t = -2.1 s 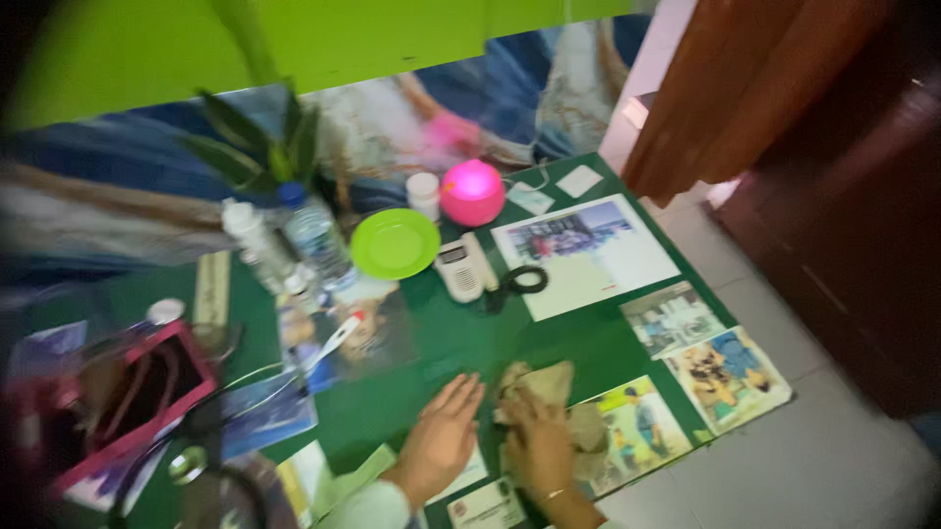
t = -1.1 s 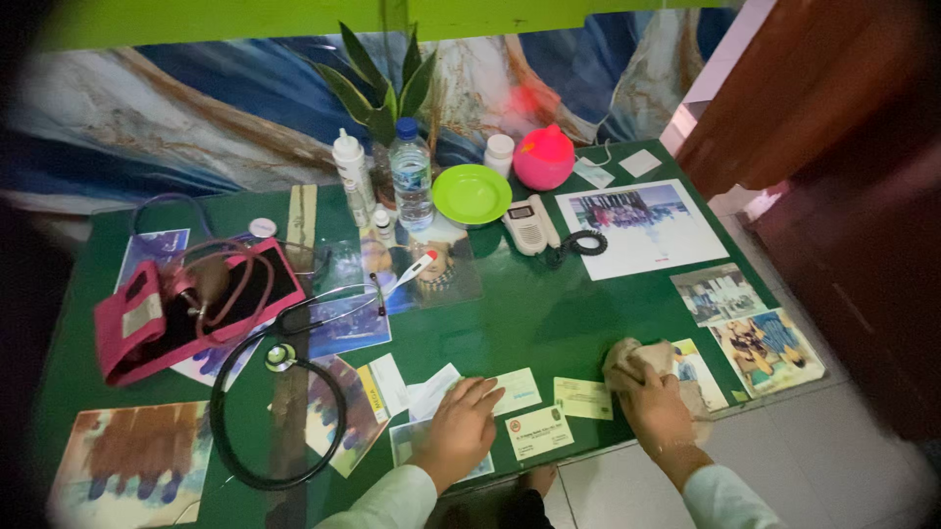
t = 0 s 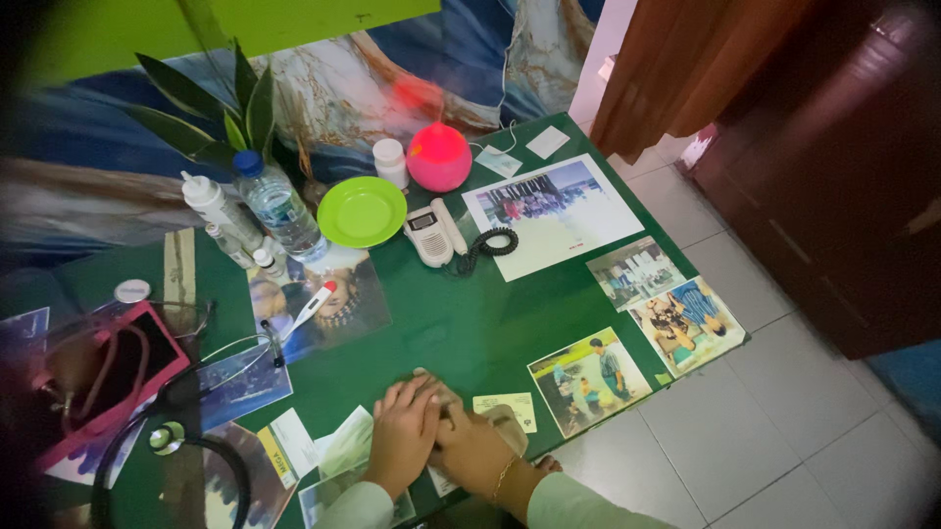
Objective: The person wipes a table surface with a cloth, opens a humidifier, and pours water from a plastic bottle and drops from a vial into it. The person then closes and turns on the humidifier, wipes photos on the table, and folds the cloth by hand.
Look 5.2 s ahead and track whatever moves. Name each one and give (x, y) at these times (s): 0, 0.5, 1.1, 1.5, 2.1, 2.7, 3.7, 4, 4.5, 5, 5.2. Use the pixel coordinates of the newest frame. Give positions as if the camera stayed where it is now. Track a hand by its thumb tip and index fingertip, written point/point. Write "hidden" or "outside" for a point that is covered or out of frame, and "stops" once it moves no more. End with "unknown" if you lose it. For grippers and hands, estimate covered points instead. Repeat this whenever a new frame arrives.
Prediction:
beige wiping cloth: (473, 429) (522, 333) (668, 266) (683, 312) (502, 386) (494, 336) (625, 241) (653, 247) (684, 280) (644, 305) (621, 328)
left hand: (434, 403)/(437, 386) (518, 345)/(521, 321) (570, 310)/(594, 280) (573, 320)/(599, 283) (446, 401)/(481, 347) (467, 364)/(487, 323) (601, 265)/(628, 224) (626, 265)/(653, 229) (658, 284)/(680, 263) (615, 322)/(642, 304) (577, 329)/(605, 309)
right hand: (430, 461)/(425, 431) (514, 369)/(514, 351) (664, 306)/(637, 274) (647, 338)/(649, 303) (458, 414)/(448, 395) (471, 361)/(469, 347) (619, 272)/(607, 264) (655, 271)/(638, 262) (679, 299)/(664, 285) (630, 347)/(619, 327) (594, 352)/(582, 330)

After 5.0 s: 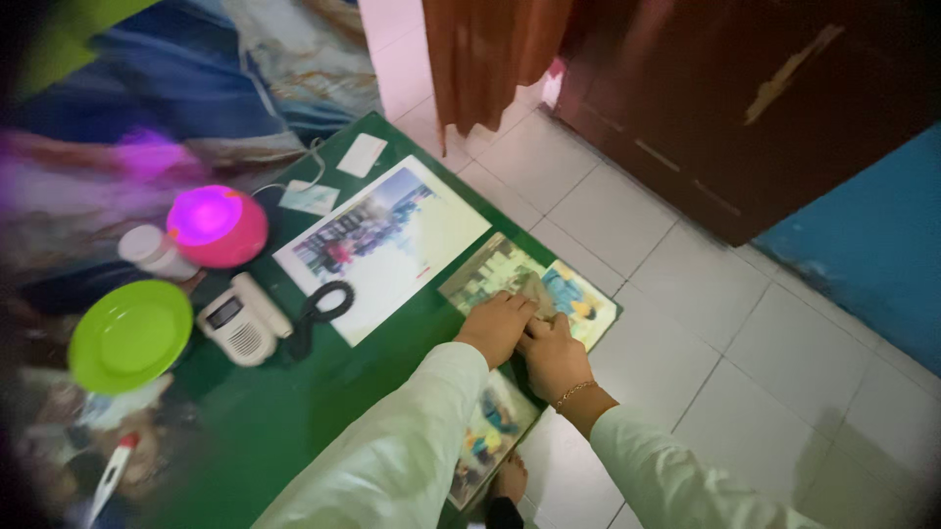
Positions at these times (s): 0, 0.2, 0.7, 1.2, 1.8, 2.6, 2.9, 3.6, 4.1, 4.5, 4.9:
beige wiping cloth: (535, 306) (515, 342) (429, 399) (349, 453) (294, 510) outside outside (224, 483) (302, 400) (346, 376) (390, 355)
white fetal doppler with black coiled cord: (243, 320) (243, 320) (243, 320) (243, 320) (243, 320) (243, 320) (243, 320) (243, 320) (243, 320) (243, 320) (279, 320)
left hand: (511, 332)/(534, 303) (470, 358)/(493, 326) (374, 416)/(394, 379) (288, 491)/(302, 440) outside/(235, 503) outside outside (210, 503)/(207, 472) (291, 413)/(289, 378) (339, 374)/(330, 358) (370, 360)/(365, 343)
right hand: (530, 359)/(515, 338) (494, 378)/(477, 355) (403, 433)/(380, 409) (325, 485)/(299, 470) outside outside outside (237, 518)/(220, 516) (320, 441)/(289, 432) (349, 403)/(337, 393) (394, 374)/(381, 370)

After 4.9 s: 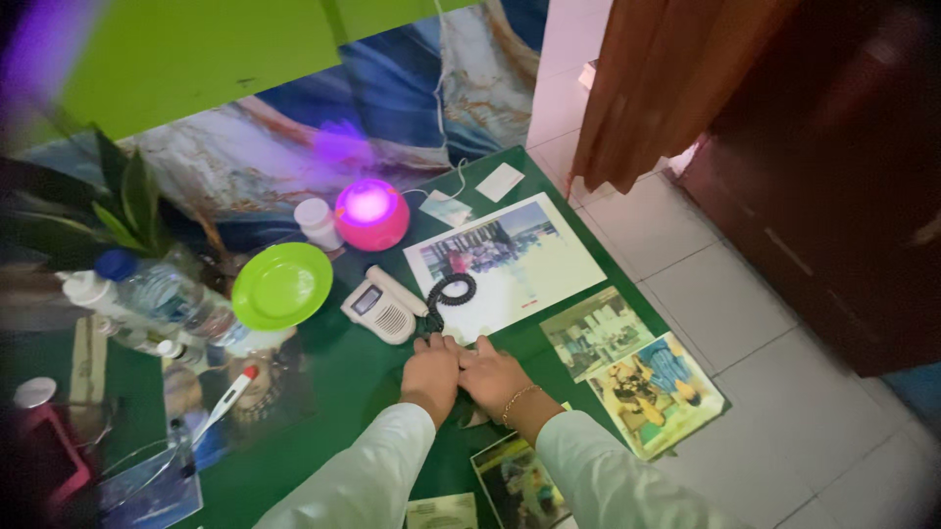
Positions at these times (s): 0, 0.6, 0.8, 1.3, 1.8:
beige wiping cloth: (463, 367) (506, 366) (530, 365) (562, 316) (525, 345)
left hand: (442, 367)/(441, 350) (483, 375)/(479, 344) (510, 367)/(508, 327) (465, 347)/(462, 299) (494, 393)/(516, 346)
right hand: (466, 387)/(453, 380) (511, 385)/(495, 381) (540, 375)/(518, 371) (564, 339)/(547, 316) (546, 405)/(511, 377)

